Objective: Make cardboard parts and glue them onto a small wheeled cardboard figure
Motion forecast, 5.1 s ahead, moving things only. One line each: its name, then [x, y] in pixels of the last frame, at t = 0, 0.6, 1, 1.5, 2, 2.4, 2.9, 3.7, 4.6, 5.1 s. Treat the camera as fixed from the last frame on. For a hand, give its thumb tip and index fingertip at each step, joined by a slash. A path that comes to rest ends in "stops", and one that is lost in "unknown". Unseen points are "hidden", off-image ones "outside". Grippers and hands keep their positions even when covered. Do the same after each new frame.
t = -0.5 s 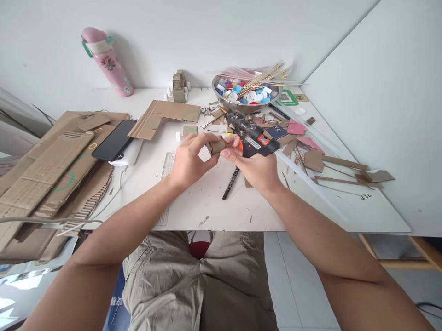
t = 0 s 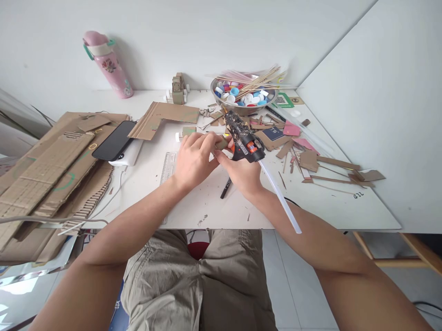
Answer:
black and orange hot glue gun: [243, 140] [251, 133] [258, 132] [258, 133] [254, 135] [244, 144] [241, 147] [238, 150] [239, 150] [235, 155]
small folded cardboard box piece: [221, 143] [223, 142] [223, 142] [220, 140] [209, 138] [205, 133] [204, 130] [203, 128] stops
left hand: [214, 148]/[217, 145] [222, 148]/[221, 137] [216, 133]/[218, 136] [220, 147]/[221, 131] [208, 139]/[212, 130] [206, 138]/[207, 123] [203, 135]/[201, 114] [202, 131]/[199, 111] [198, 126]/[195, 108] [198, 129]/[199, 116]
right hand: [208, 147]/[221, 145] [214, 140]/[227, 143] [220, 140]/[231, 142] [212, 145]/[223, 143] [249, 143]/[235, 157] [231, 156]/[232, 162] unknown

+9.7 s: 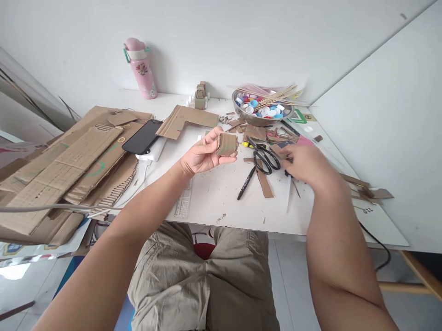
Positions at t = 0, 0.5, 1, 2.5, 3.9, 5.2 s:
black-handled scissors: [260, 153] [257, 150] [251, 139] [236, 154] [259, 145] [239, 154]
left hand: [221, 145]/[222, 137] [217, 142]/[219, 135] [220, 137]/[215, 132] [233, 138]/[219, 134] [230, 137]/[216, 136] [226, 140]/[212, 133]
right hand: [276, 162]/[277, 159] [257, 162]/[268, 161] [231, 138]/[251, 143] [221, 159]/[237, 161] [244, 139]/[246, 154] [224, 156]/[239, 163]

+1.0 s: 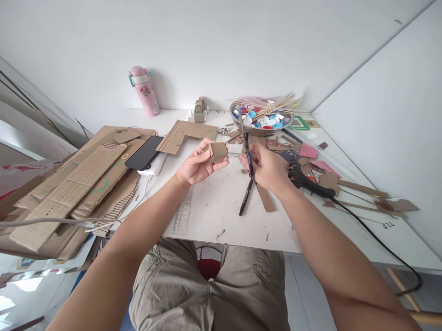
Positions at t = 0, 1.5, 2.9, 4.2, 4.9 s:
black-handled scissors: [247, 152] [235, 166] [258, 156] [238, 166] [238, 166]
left hand: [214, 153]/[212, 146] [227, 153]/[215, 148] [225, 151]/[213, 149] [221, 154]/[209, 147] [222, 157]/[211, 149]
right hand: [226, 152]/[248, 156] [219, 172]/[236, 172] [241, 151]/[245, 165] [222, 169]/[238, 175] [222, 172]/[238, 171]

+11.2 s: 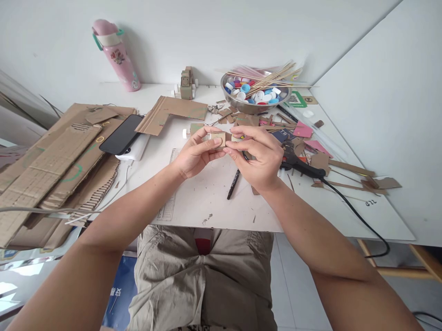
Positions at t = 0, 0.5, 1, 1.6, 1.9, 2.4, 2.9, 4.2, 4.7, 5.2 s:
small folded cardboard box piece: [221, 140] [218, 136] [212, 134] [222, 142] [222, 143] [220, 136] [218, 134] [218, 139] [195, 122] [197, 122]
left hand: [224, 141]/[214, 133] [219, 134]/[207, 132] [214, 129]/[200, 131] [225, 136]/[208, 137] [225, 138]/[206, 137] [218, 132]/[207, 135] [217, 130]/[204, 134] [227, 141]/[209, 126] [199, 126]/[186, 114] [199, 131]/[192, 116]
right hand: [222, 144]/[218, 148] [220, 151]/[216, 155] [228, 144]/[228, 151] [217, 147]/[215, 136] [209, 152]/[217, 137] [220, 144]/[217, 146] [214, 162]/[213, 170] [217, 148]/[212, 133] [219, 148]/[217, 128] [217, 150]/[213, 132]

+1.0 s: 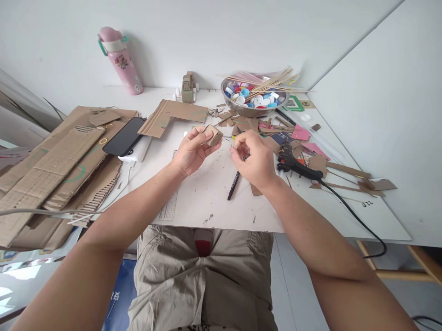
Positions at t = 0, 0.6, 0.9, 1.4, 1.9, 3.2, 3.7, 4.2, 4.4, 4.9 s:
small folded cardboard box piece: [213, 136] [223, 144] [222, 145] [221, 138] [219, 137] [219, 141] [196, 125] stops
left hand: [215, 132]/[201, 134] [226, 138]/[209, 139] [225, 141]/[207, 139] [219, 135]/[208, 138] [218, 132]/[205, 136] [227, 143]/[210, 129] [200, 128]/[188, 117] [200, 133]/[194, 119] stops
right hand: [228, 146]/[229, 153] [218, 149]/[216, 138] [210, 154]/[217, 139] [221, 146]/[218, 148] [215, 163]/[214, 171] [217, 150]/[213, 136] [220, 150]/[217, 130] [218, 152]/[214, 135] stops

